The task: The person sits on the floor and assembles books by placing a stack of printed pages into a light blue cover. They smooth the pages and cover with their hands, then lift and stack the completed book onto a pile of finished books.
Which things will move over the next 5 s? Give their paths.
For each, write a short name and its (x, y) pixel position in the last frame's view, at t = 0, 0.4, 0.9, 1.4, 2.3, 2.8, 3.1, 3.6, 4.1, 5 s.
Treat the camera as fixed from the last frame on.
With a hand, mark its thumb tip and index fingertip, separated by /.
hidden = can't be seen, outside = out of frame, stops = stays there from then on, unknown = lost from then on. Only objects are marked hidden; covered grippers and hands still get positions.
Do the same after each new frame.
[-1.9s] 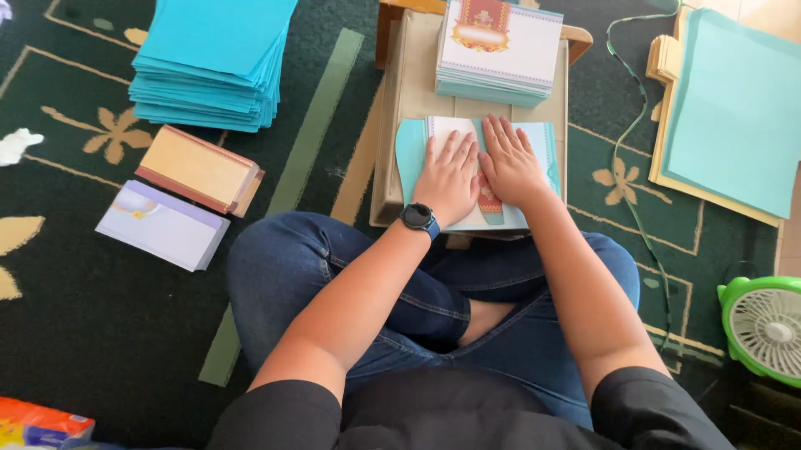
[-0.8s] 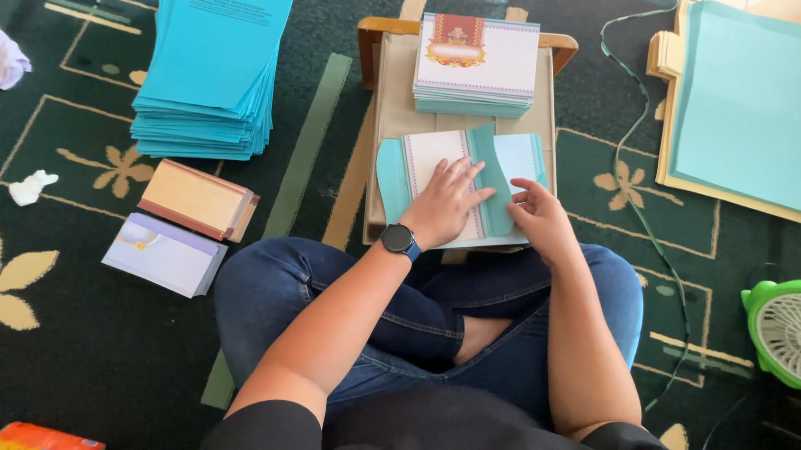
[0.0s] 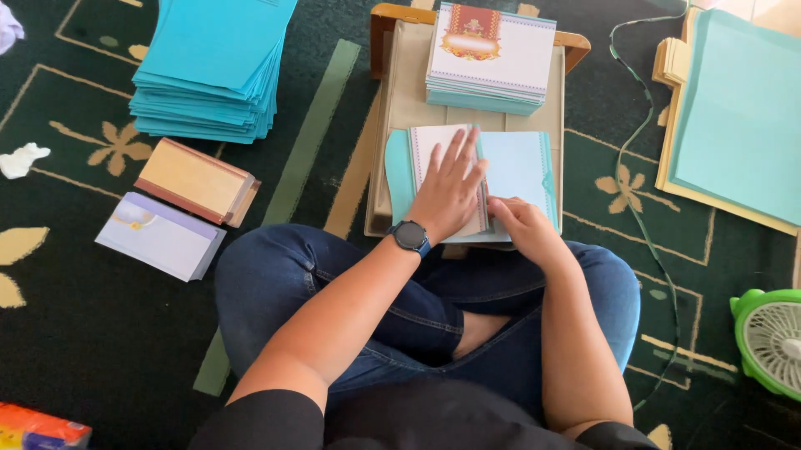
teal and white printed invitation card: (451, 180) (444, 184) (442, 186) (445, 184) (438, 186) (435, 186) (438, 177) (493, 169) (482, 44) (483, 68)
teal and white printed invitation card: (516, 169) (516, 169) (516, 169) (516, 169) (516, 169) (516, 169) (516, 169) (516, 169) (479, 185) (477, 181)
left hand: (469, 181)/(482, 169) (461, 181)/(456, 147) (450, 173)/(437, 138) (470, 221)/(453, 165) (455, 250)/(469, 188) (462, 245)/(467, 194) (464, 229)/(464, 205) (441, 149)/(450, 158) (421, 140)/(421, 122) (498, 239)/(488, 205)
right hand: (489, 199)/(482, 211) (474, 185)/(458, 155) (468, 212)/(477, 174) (464, 191)/(474, 158) (496, 197)/(499, 185) (500, 203)/(492, 190) (512, 201)/(499, 193) (532, 182)/(551, 156) (541, 58)/(529, 49) (406, 326)/(425, 332)

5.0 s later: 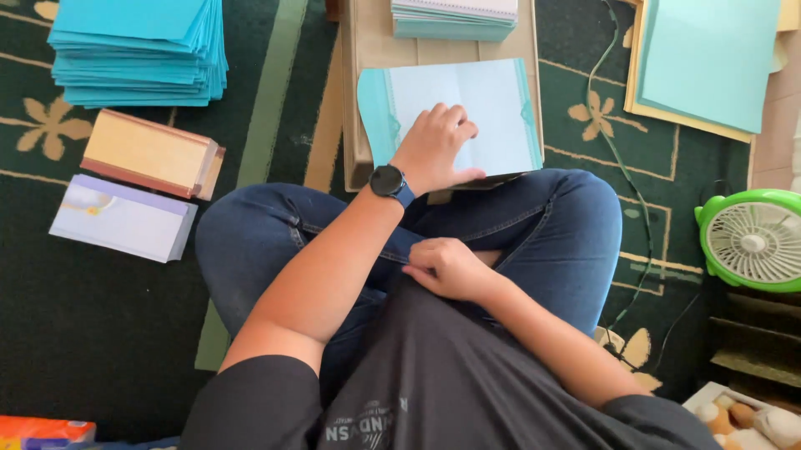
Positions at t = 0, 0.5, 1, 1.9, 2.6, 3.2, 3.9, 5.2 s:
teal and white printed invitation card: (451, 122) (449, 124) (452, 119) (426, 130) (429, 130) (431, 126) (471, 82) (419, 134)
left hand: (483, 172)/(469, 138) (469, 170)/(466, 151) (466, 175)/(466, 163) (433, 118)/(425, 82) (429, 114)/(426, 82) (427, 111)/(426, 77) (426, 83)/(417, 81) (431, 119)/(429, 88)
right hand: (403, 270)/(423, 272) (558, 145)/(550, 144) (572, 128)/(535, 120) (448, 168)/(451, 133) (439, 115)/(437, 81) (451, 176)/(463, 152) (521, 101)/(557, 75) (451, 121)/(434, 87)

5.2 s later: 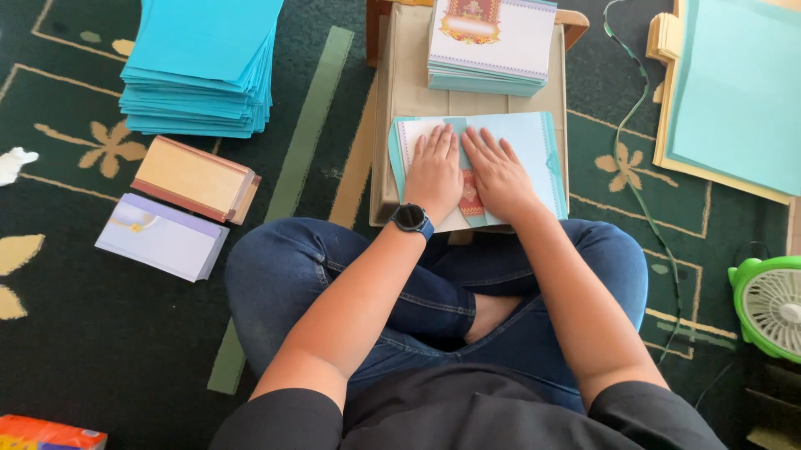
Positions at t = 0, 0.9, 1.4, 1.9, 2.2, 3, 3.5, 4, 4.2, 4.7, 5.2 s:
teal and white printed invitation card: (444, 174) (452, 171) (440, 175) (436, 174) (433, 176) (506, 169) (501, 19) (495, 45) stops
teal and white printed invitation card: (526, 150) (526, 150) (526, 150) (526, 150) (526, 150) (526, 150) (526, 150) (475, 165) (476, 168) (477, 166) (484, 164)
left hand: (457, 165)/(457, 136) (459, 169)/(476, 176) (452, 165)/(469, 132) (448, 163)/(447, 129) (446, 167)/(445, 132) (466, 178)/(481, 178) (440, 134)/(443, 115) (495, 198)/(490, 159) (497, 200)/(486, 161) (496, 200)/(484, 161) (492, 225)/(490, 171)
right hand: (476, 169)/(462, 136) (525, 168)/(498, 172) (473, 207)/(480, 201) (454, 162)/(452, 129) (459, 200)/(459, 162) (521, 181)/(540, 148) (546, 41)/(547, 35) (562, 171)/(574, 157) (552, 185)/(559, 178) (556, 193)/(562, 187) (572, 182)/(570, 179)

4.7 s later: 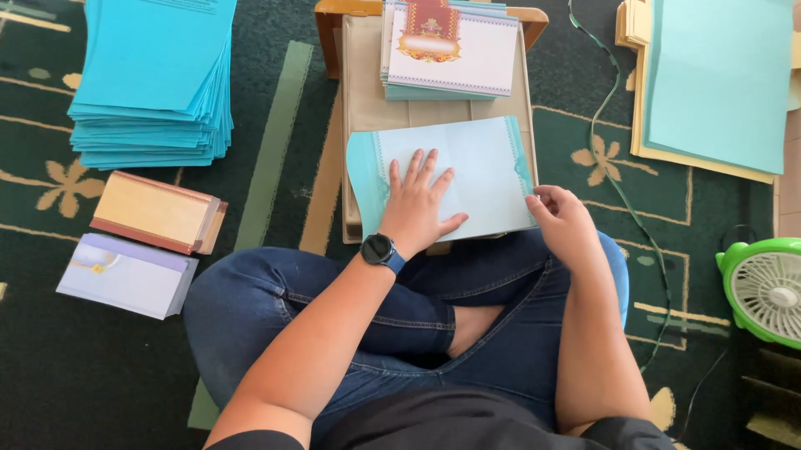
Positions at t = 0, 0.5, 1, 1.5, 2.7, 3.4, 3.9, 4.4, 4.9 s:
teal and white printed invitation card: (444, 180) (450, 178) (449, 181) (446, 181) (421, 179) (412, 191) (412, 191) (412, 191) (422, 230)
left hand: (466, 215)/(451, 174) (464, 240)/(458, 184) (479, 195)/(464, 168) (482, 193)/(455, 169) (408, 154)/(377, 116) (412, 174)/(405, 141) (411, 173)/(401, 140) (408, 173)/(402, 140) (424, 179)/(441, 171)
right hand: (528, 202)/(535, 194) (543, 190)/(542, 186) (493, 210)/(478, 192) (481, 207)/(475, 197) (457, 222)/(453, 188) (432, 192)/(438, 155) (427, 180)/(434, 144) (458, 222)/(471, 193) (474, 207)/(471, 203)

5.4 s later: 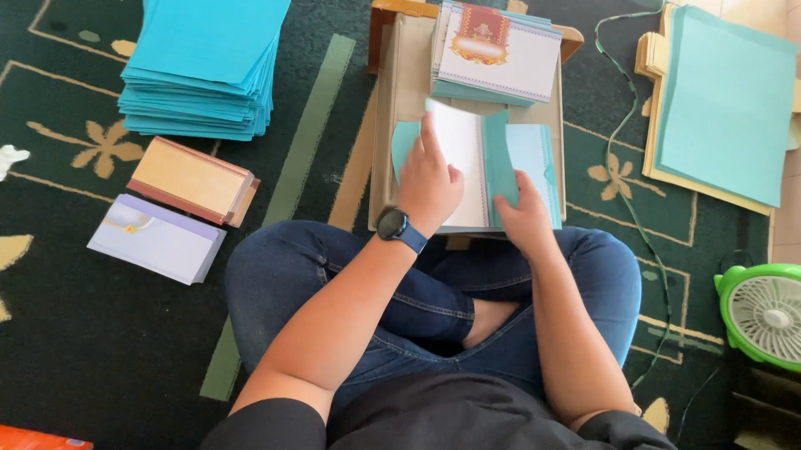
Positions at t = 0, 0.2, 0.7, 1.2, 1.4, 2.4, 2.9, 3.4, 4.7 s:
teal and white printed invitation card: (467, 169) (458, 179) (456, 180) (453, 180) (455, 180) (465, 179) (447, 179) (445, 178) (449, 163)
left hand: (448, 168)/(429, 114) (450, 175)/(453, 145) (465, 175)/(468, 147) (466, 172)/(464, 140) (464, 172)/(462, 140) (481, 190)/(487, 190) (465, 175)/(467, 143) (457, 171)/(452, 137) (449, 210)/(452, 220)
right hand: (497, 193)/(511, 169) (497, 203)/(501, 175) (481, 170)/(471, 139) (494, 231)/(481, 196) (482, 177)/(471, 146) (523, 184)/(513, 179) (482, 208)/(490, 188) (463, 174)/(463, 138) (558, 186)/(514, 175)

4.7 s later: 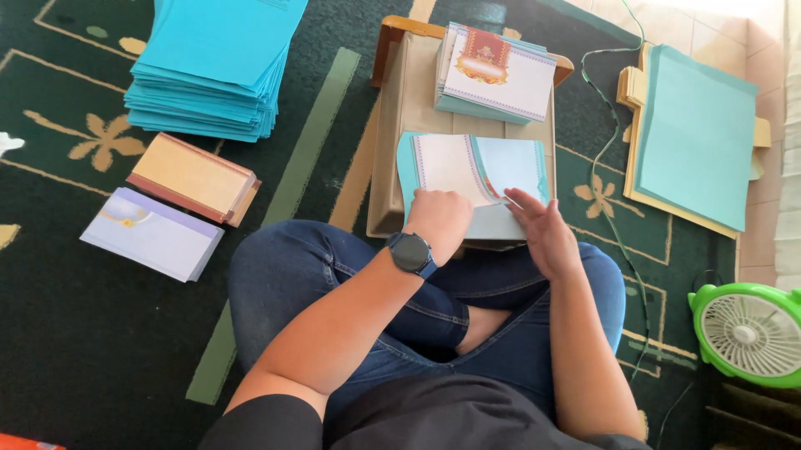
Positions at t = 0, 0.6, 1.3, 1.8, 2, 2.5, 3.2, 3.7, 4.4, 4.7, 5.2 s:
teal and white printed invitation card: (453, 172) (524, 86) (504, 73) stops
teal and white printed invitation card: (512, 169) (512, 169) (475, 185) (475, 189) (484, 185) (483, 179) (453, 185) (450, 188) (451, 187) (450, 188) (458, 186)
left hand: (452, 217)/(455, 227) (445, 144)/(439, 121) (495, 219)/(491, 183) (494, 223)/(486, 182) (492, 214)/(486, 182) (496, 169)/(492, 171) (463, 182)/(464, 153) (453, 173)/(448, 144) (452, 171)/(447, 141) (447, 172)/(445, 143) (450, 173)/(473, 133)
right hand: (555, 198)/(513, 187) (569, 90)/(570, 77) (538, 199)/(553, 189) (541, 208)/(546, 213) (539, 208)/(543, 201) (503, 226)/(506, 187) (479, 209)/(476, 178) (473, 220)/(479, 186) (472, 224)/(484, 191) (486, 215)/(499, 190) (472, 202)/(473, 208)

